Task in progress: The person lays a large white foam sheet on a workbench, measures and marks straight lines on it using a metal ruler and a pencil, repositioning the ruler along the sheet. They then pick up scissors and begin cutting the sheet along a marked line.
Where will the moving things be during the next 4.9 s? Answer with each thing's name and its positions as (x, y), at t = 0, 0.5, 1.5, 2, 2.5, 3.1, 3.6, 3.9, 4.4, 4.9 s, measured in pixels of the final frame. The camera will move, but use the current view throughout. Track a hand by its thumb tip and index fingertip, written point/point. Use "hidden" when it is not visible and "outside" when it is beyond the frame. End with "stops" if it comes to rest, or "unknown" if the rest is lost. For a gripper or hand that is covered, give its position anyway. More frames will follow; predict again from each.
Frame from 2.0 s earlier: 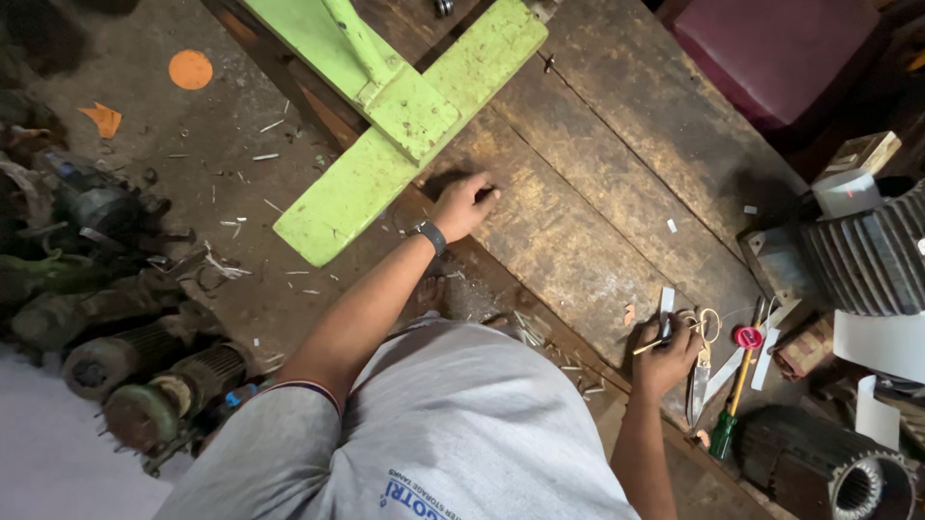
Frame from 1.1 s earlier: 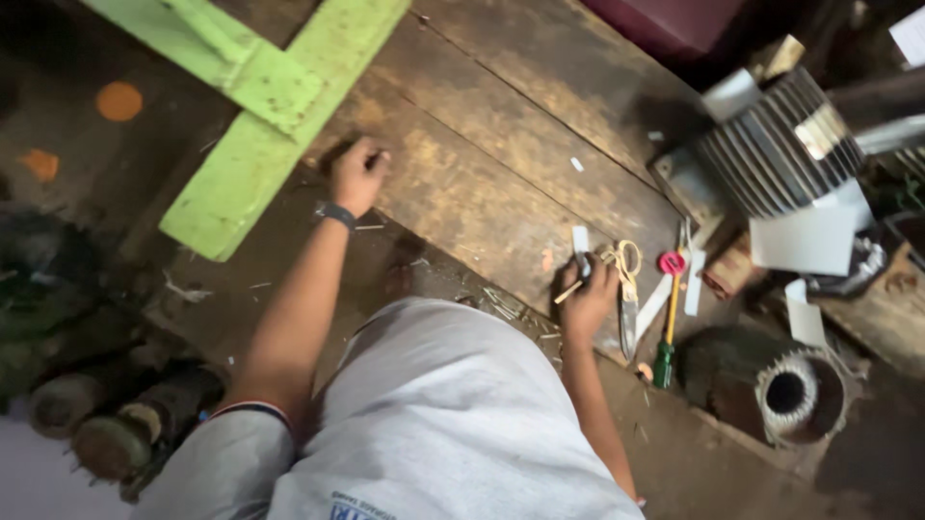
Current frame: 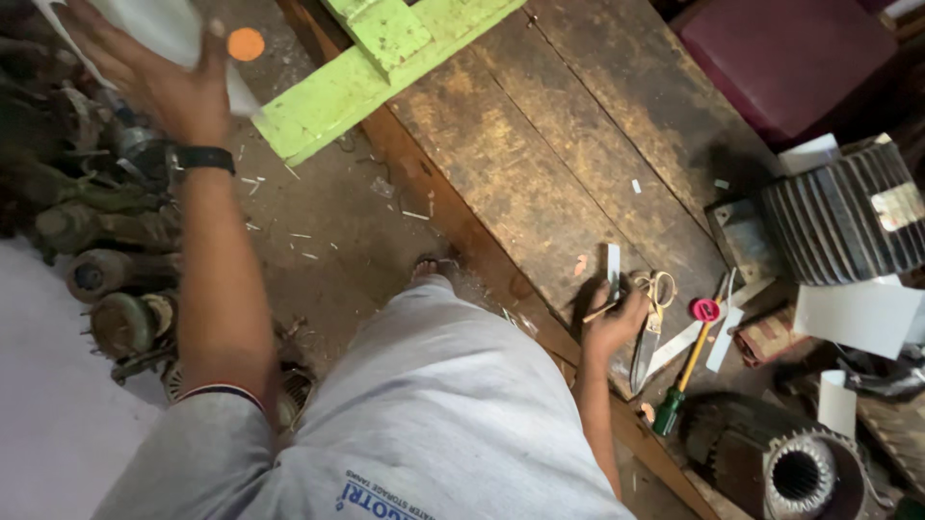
large white sheet: (152, 36) (352, 92) (574, 154) (556, 155) (561, 146) (543, 173) (540, 189) (539, 186) (537, 192) (542, 182)
pencil: (604, 309) (599, 310) (622, 325) (634, 325) (617, 211) (536, 285) (561, 319) (578, 322) (594, 325) (588, 304)
small white strip: (613, 267) (613, 265) (637, 283) (633, 324) (596, 217) (523, 290) (548, 322) (558, 319) (568, 329) (561, 323)
right hand: (607, 284)/(624, 278) (606, 285)/(623, 280) (628, 301)/(647, 300) (621, 324)/(627, 315) (594, 225)/(633, 217) (547, 297)/(554, 284) (563, 323)/(568, 318) (561, 315)/(572, 309) (573, 320)/(580, 324) (565, 303)/(579, 322)

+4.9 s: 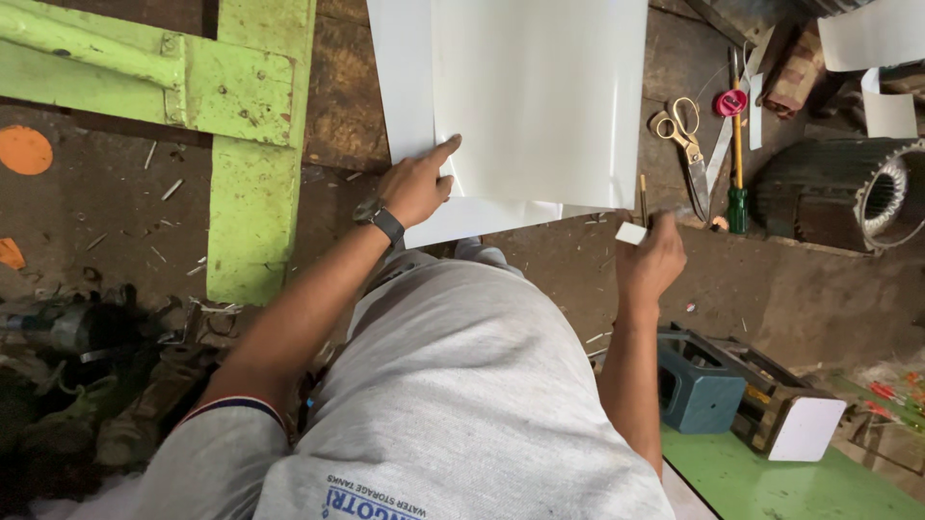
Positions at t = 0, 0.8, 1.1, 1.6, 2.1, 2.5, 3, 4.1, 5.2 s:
large white sheet: (513, 108) (591, 116) (556, 113) (553, 128) (568, 146) (582, 151) (582, 151) (542, 119) (631, 141)
pencil: (643, 199) (708, 208) (599, 221) (607, 236) (493, 111) (474, 71) (472, 75) (722, 246) (613, 169)
small white strip: (630, 234) (699, 231) (602, 242) (614, 261) (512, 132) (491, 114) (494, 108) (454, 71) (471, 100)
left hand: (446, 181)/(456, 135) (450, 170)/(459, 130) (413, 171)/(417, 159) (478, 129)/(474, 74) (476, 132)/(477, 84) (477, 130)/(482, 95) (463, 119)/(459, 110) (431, 89)/(423, 75) (457, 127)/(447, 115)
right hand: (620, 213)/(647, 222) (732, 193)/(735, 193) (635, 227)/(631, 218) (615, 255)/(624, 241) (516, 140)/(521, 131) (505, 122)/(508, 107) (502, 131)/(518, 100) (689, 245)/(711, 248) (596, 211)/(614, 177)

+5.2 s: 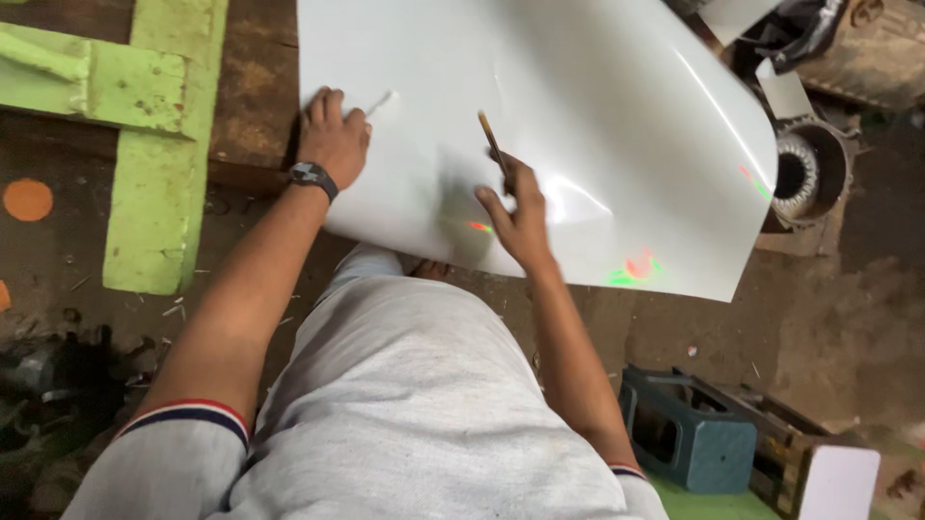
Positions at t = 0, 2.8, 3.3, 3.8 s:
pencil: (494, 147) hidden hidden (435, 120)
left hand: (367, 131)/(357, 121) (365, 0)/(357, 10) unknown

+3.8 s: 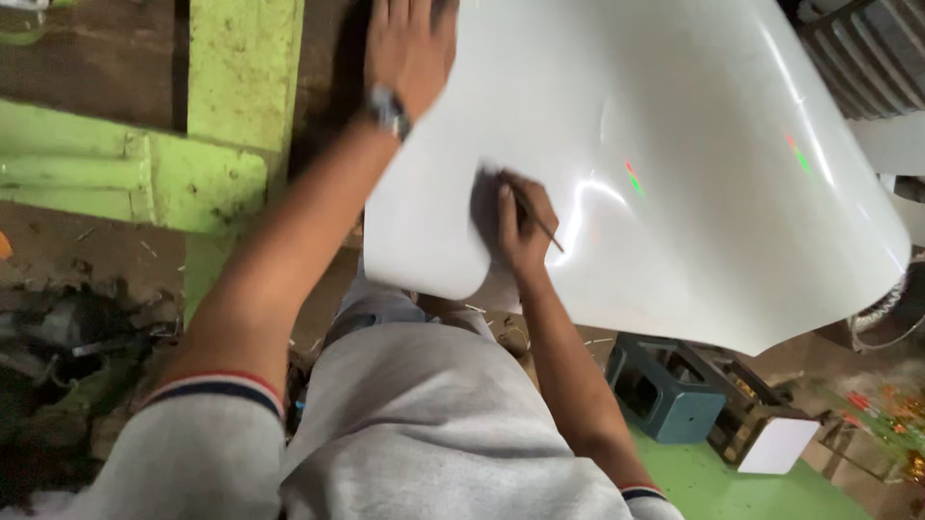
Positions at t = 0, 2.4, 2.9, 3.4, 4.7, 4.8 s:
pencil: (533, 215) (527, 72) (520, 154) (513, 226) (523, 215) (523, 215)
left hand: (450, 36)/outside (432, 58)/(424, 66) unknown
right hand: (509, 187)/(506, 175) (491, 57)/(495, 59) unknown

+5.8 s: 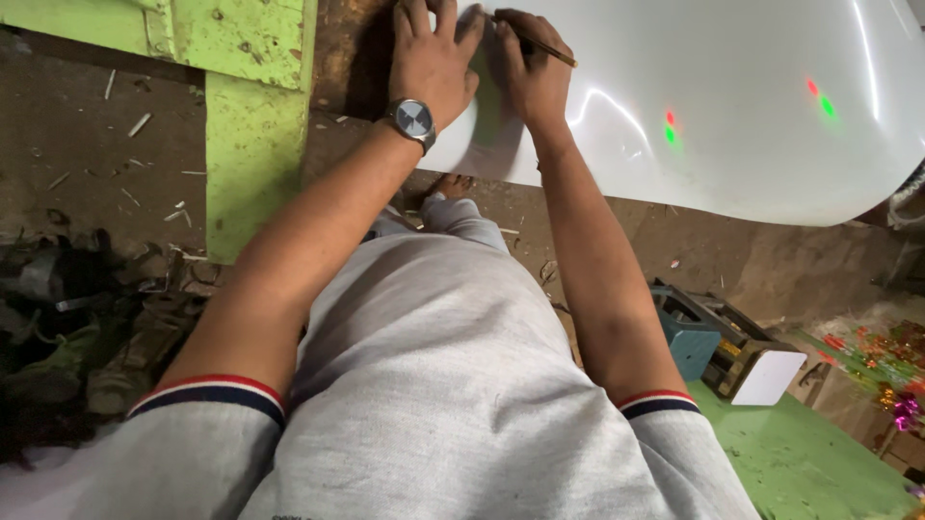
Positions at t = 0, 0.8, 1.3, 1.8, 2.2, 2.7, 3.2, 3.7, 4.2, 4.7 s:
large white sheet: (665, 101) (665, 101) (665, 101) (665, 101) (665, 101) (665, 101) (665, 101) (571, 56) (602, 74) (677, 45)
pencil: (536, 42) (553, 115) (553, 114) (551, 114) (549, 115) (545, 116) (555, 110) (617, 86) (817, 223) (696, 170)
small white strip: (465, 17) (450, 99) (456, 109) (453, 109) (454, 113) (457, 114) (447, 142) (485, 56) (473, 49) (469, 50)
left hand: (469, 71)/(475, 8) (448, 144)/(468, 103) (437, 161)/(456, 118) (438, 160)/(457, 117) (443, 152)/(458, 116) (446, 140)/(467, 105) (430, 146)/(443, 133) (495, 52)/outside (476, 49)/(484, 3) (476, 40)/outside
right hand: (505, 25)/(502, 11) (527, 93)/(525, 80) (526, 95)/(525, 79) (524, 96)/(523, 82) (507, 113)/(506, 114) (501, 112)/(502, 113) (518, 102)/(508, 104) (599, 105)/(584, 88) (804, 203)/(785, 197) (708, 128)/(790, 74)

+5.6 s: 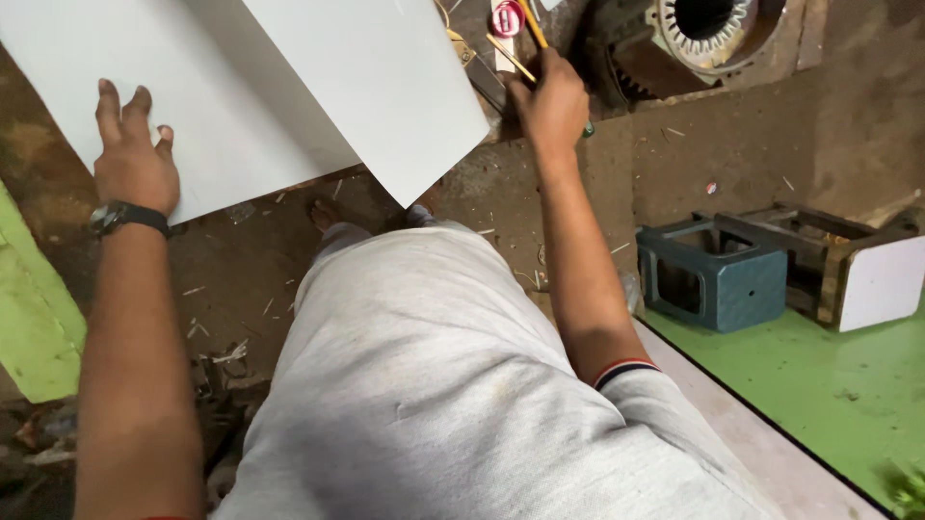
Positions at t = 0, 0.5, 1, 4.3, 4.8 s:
large white sheet: (253, 94) (235, 87) (276, 73) (304, 104) (304, 104)
pencil: (512, 59) (544, 52) (687, 241) (199, 185) (193, 162)
metal ruler: (504, 52) (526, 55) (706, 52) hidden (171, 180)
right hand: (508, 78)/(536, 69) (539, 81)/(547, 77) (592, 203)/(584, 213) (170, 231)/(178, 161) (193, 174)/(189, 161)

